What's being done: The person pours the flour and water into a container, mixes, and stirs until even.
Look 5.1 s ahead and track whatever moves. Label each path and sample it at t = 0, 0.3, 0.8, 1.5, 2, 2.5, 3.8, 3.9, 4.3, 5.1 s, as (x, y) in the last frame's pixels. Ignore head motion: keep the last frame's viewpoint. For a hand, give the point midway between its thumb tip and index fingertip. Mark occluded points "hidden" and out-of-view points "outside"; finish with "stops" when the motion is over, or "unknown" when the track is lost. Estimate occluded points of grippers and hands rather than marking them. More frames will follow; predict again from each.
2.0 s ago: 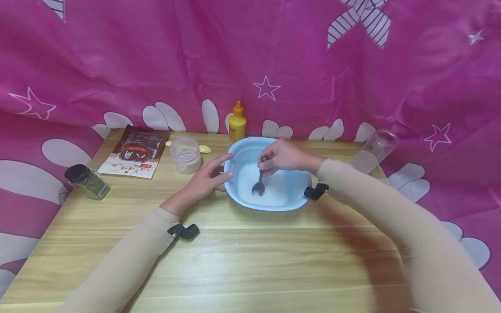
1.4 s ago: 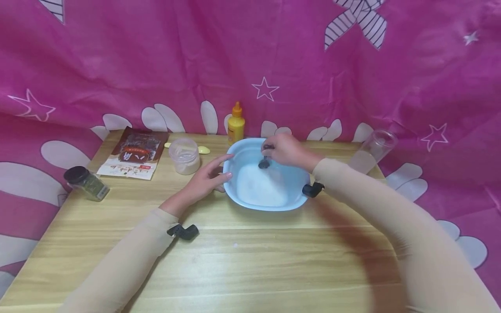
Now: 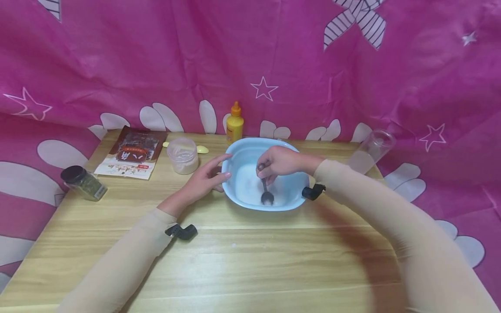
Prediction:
dark metal spoon: (265, 189) (255, 168) (247, 166) (274, 165) (251, 179) (266, 163) (270, 160) (263, 160) (264, 185) (247, 167)
right hand: (255, 176) (251, 160) (244, 160) (263, 159) (249, 169) (259, 156) (263, 151) (257, 152) (256, 171) (243, 163)

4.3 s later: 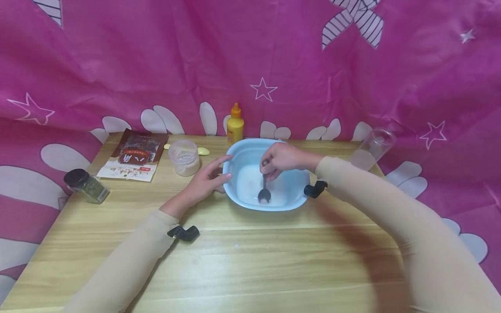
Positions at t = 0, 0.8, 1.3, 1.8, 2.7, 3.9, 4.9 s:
dark metal spoon: (265, 185) (247, 168) (270, 188) (271, 189) (277, 174) (264, 176) (263, 182)
right hand: (257, 171) (243, 164) (259, 178) (259, 178) (263, 165) (256, 163) (256, 167)

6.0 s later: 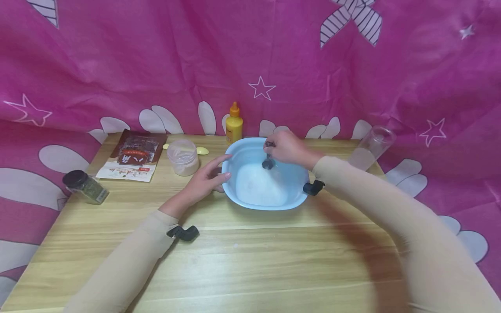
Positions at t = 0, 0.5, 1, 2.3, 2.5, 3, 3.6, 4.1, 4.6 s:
dark metal spoon: (268, 157) (258, 187) (275, 161) (264, 161) (258, 161) (276, 179) (270, 161) (257, 176) (261, 158)
right hand: (259, 152) (253, 176) (265, 153) (256, 159) (253, 160) (263, 171) (262, 153) (252, 165) (256, 152)

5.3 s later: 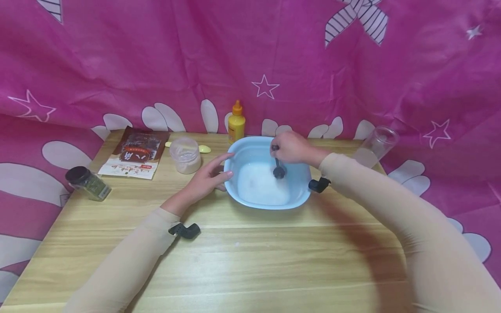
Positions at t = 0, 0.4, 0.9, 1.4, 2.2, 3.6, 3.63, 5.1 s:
dark metal spoon: (277, 163) (257, 164) (274, 172) (260, 167) (276, 160) (293, 162) (293, 162) (337, 167)
right hand: (267, 156) (252, 161) (265, 162) (256, 163) (269, 157) (292, 162) (293, 163) (338, 165)

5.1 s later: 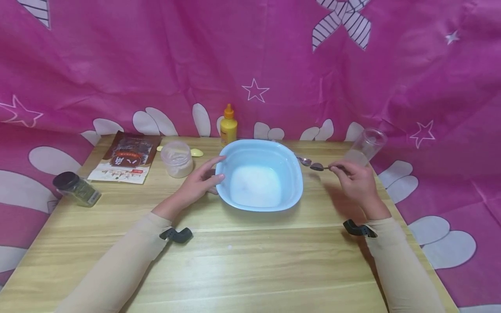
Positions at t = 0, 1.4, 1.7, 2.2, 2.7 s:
dark metal spoon: (327, 168) (319, 181) stops
right hand: (328, 166) (315, 191) (314, 193) stops

